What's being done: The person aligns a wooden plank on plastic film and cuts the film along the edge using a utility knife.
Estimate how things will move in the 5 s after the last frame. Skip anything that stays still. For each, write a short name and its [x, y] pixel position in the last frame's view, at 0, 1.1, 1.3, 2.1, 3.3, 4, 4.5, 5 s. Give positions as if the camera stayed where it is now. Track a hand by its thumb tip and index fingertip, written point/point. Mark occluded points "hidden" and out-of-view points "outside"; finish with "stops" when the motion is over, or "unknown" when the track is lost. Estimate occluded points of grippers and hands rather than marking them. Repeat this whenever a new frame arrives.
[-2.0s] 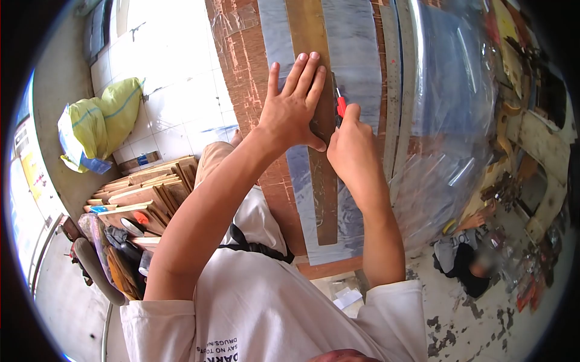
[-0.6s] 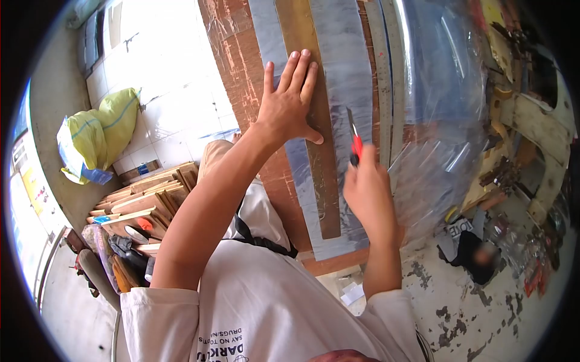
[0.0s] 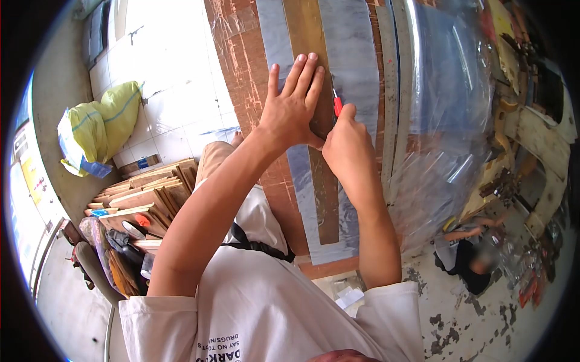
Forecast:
long brown wooden plank: [320, 113] [322, 131] [324, 134] [353, 164] [347, 141] [327, 90] [333, 107] [332, 105]
red utility knife: [338, 105] [345, 202] [348, 229] [363, 221] [354, 225] [355, 217] [363, 219] [361, 215]
left hand: [319, 143]/[318, 67] [320, 144]/[320, 64] [319, 146]/[323, 65] [295, 202]/[323, 196] [305, 135]/[287, 139] outside [485, 157]/[538, 175] outside
right hand: [332, 133]/[344, 122] [345, 222]/[352, 212] [338, 235]/[349, 228] [355, 231]/[374, 218] [353, 229]/[373, 220] [348, 222]/[375, 216] [355, 222]/[376, 218] [352, 217]/[372, 214]

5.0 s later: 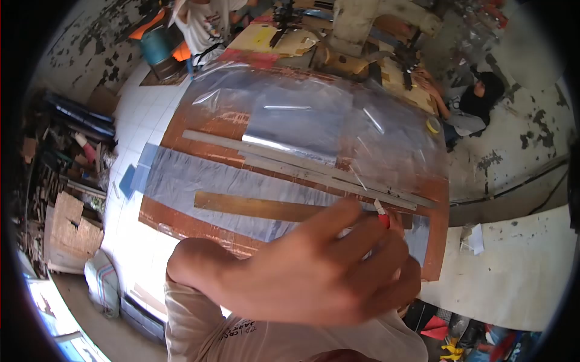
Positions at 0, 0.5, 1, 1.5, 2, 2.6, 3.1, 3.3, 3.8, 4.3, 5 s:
long brown wooden plank: [299, 213] [290, 209] [289, 213] [281, 226] [279, 226] [280, 227] [279, 227] [278, 226] [280, 232] [280, 234] [283, 228]
red utility knife: [383, 218] [386, 220] [379, 230] [366, 242] [353, 242] [353, 245] [353, 246] [354, 246] [335, 243] stops
left hand: [374, 266]/[392, 263] [238, 220]/[232, 209] [241, 204]/[231, 190] [228, 207]/[219, 196] [226, 205]/[211, 195] unknown
right hand: [383, 226]/[386, 209] [386, 226]/[387, 207] [376, 235]/[376, 213] [364, 242]/[364, 223] [350, 244]/[349, 222] [349, 247]/[349, 225] [349, 249]/[348, 225] [350, 249]/[348, 226] [330, 245]/[329, 220] [334, 246]/[328, 220] [331, 242]/[328, 219]

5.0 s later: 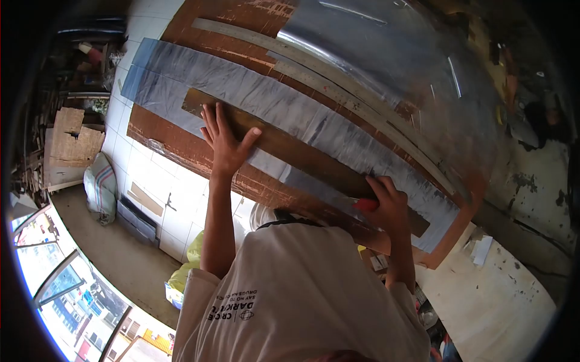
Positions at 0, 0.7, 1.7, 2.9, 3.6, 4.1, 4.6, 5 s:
long brown wooden plank: [304, 157] [325, 116] [320, 120] stops
red utility knife: [365, 205] [385, 158] [418, 146] stops
long bluish plastic film sheet: [295, 131] [295, 131] [295, 131] [283, 139] [267, 133] [256, 139] stops
left hand: [259, 130]/[215, 105] [317, 203]/[329, 179] [317, 192]/[337, 187] [279, 151]/[276, 110] [142, 107]/[129, 110] [103, 98]/[107, 93] [39, 203]/[45, 186] [58, 142]/[61, 130]
right hand: [360, 205]/[368, 178] [375, 172]/[388, 144] [436, 237]/[437, 232] [288, 183]/[314, 181] [301, 183]/[319, 185] [304, 184]/[319, 184] [304, 188]/[314, 185] [301, 180]/[321, 178]

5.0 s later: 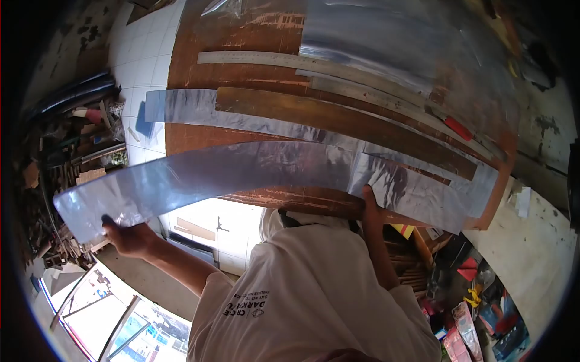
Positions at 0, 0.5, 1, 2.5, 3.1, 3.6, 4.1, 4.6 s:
long brown wooden plank: [355, 122] [355, 122] [355, 122] [346, 155] [346, 153] [356, 102] stops
long bluish plastic film sheet: [313, 165] [316, 156] [320, 154] [334, 144] [334, 144] [341, 154] [334, 141] [329, 140]
left hand: [104, 229]/[101, 215] [157, 149]/[159, 149] [164, 154]/[146, 161] [305, 156]/[280, 136] [300, 154]/[276, 134] [285, 106]/[269, 95] [310, 99]/[296, 80] [306, 100]/[299, 88]
right hand: [365, 188]/[378, 178] [386, 191]/[380, 182] [413, 194]/[417, 188] [417, 193]/[416, 171] [411, 192]/[416, 168] [408, 163]/[418, 139] stops

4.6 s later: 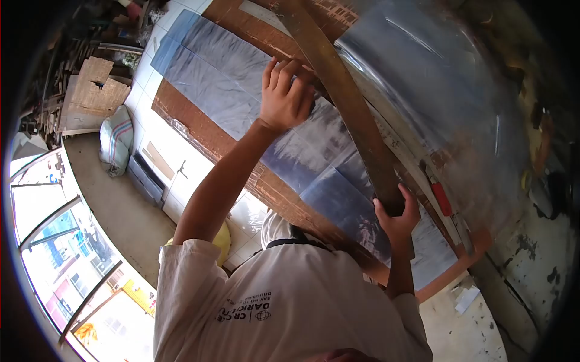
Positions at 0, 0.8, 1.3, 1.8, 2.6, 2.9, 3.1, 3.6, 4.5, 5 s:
long brown wooden plank: [359, 120] [390, 139] [373, 151] [346, 153] [324, 172] [315, 168] [311, 165] [306, 161] [323, 174] [321, 172]
long bluish plastic film sheet: [313, 140] [324, 152] [318, 151] [313, 139] stops
left hand: [310, 89]/[310, 75] [308, 155]/[306, 141] [239, 140]/[239, 145] [206, 188]/[204, 177] [288, 151]/[264, 121] [289, 152]/[264, 121] [289, 152]/[262, 119] [304, 161]/[255, 108] [293, 127]/[255, 102] [266, 107]/[253, 102]
right hand: [378, 201]/[400, 184] [381, 234]/[407, 221] [369, 224]/[393, 211] [364, 234]/[384, 221] [366, 236]/[380, 218] [366, 237]/[380, 216] [367, 236]/[380, 216] [365, 237]/[378, 212] [363, 234]/[376, 215] [365, 231]/[377, 212]

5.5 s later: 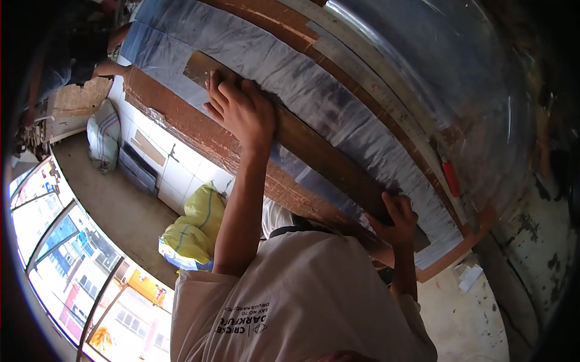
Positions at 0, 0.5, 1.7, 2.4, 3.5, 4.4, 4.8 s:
long brown wooden plank: [313, 149] [315, 153] [310, 149] [299, 143] [294, 145] [303, 147] [295, 141]
red utility knife: [449, 176] [449, 176] [456, 168] [295, 105] [310, 127] [360, 139] [278, 105]
left hand: [246, 81]/[233, 77] [248, 90]/[232, 76] [245, 92]/[239, 83] [246, 100]/[240, 86] [245, 90]/[240, 84] [243, 91]/[240, 83] [241, 95]/[239, 83]
right hand: [369, 215]/[383, 193] [369, 215]/[383, 193] [449, 169]/[456, 156] [316, 134]/[283, 93] [331, 163]/[299, 126] [367, 169]/[336, 121] [306, 143]/[275, 105]

